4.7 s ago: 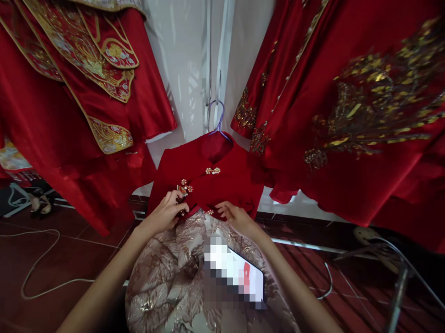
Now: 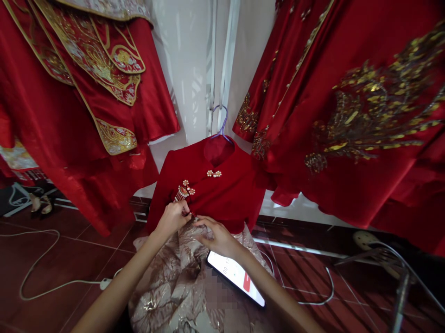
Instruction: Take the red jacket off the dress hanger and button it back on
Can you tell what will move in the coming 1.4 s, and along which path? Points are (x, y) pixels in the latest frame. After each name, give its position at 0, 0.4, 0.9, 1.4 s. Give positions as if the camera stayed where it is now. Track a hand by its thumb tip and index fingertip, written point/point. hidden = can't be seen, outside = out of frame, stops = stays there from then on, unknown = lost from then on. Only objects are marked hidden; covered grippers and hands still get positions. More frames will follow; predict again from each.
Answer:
left hand: (189, 215)/(188, 215) (189, 215)/(189, 215) (196, 225)/(197, 224) (193, 187)/(196, 187)
right hand: (198, 240)/(194, 226) (198, 240)/(194, 227) (202, 233)/(201, 216) (220, 215)/(220, 209)

